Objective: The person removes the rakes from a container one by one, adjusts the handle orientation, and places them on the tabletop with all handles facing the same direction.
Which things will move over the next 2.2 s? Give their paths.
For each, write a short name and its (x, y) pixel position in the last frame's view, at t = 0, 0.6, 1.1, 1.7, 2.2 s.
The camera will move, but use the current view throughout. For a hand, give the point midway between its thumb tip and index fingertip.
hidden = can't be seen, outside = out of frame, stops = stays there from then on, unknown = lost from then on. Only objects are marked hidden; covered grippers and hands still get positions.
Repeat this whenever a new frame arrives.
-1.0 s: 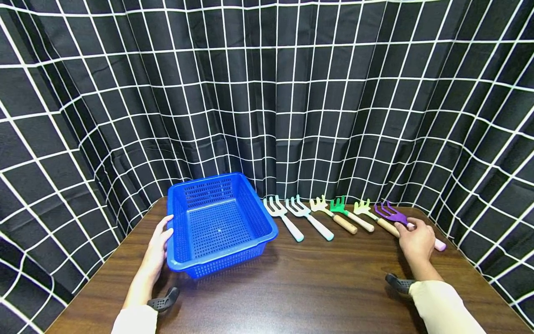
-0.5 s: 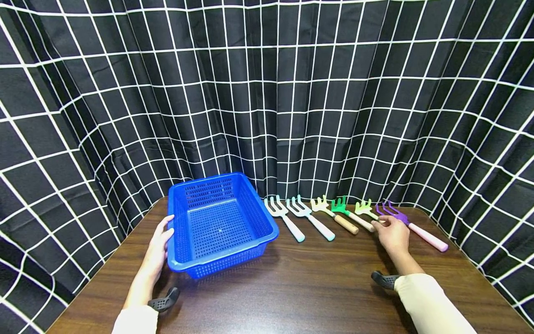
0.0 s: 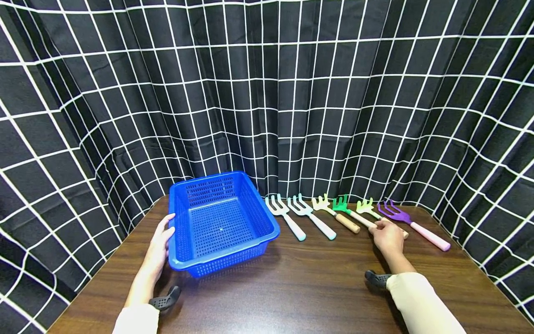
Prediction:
right hand: (379, 227) (380, 228) (364, 224) (359, 230) (361, 231)

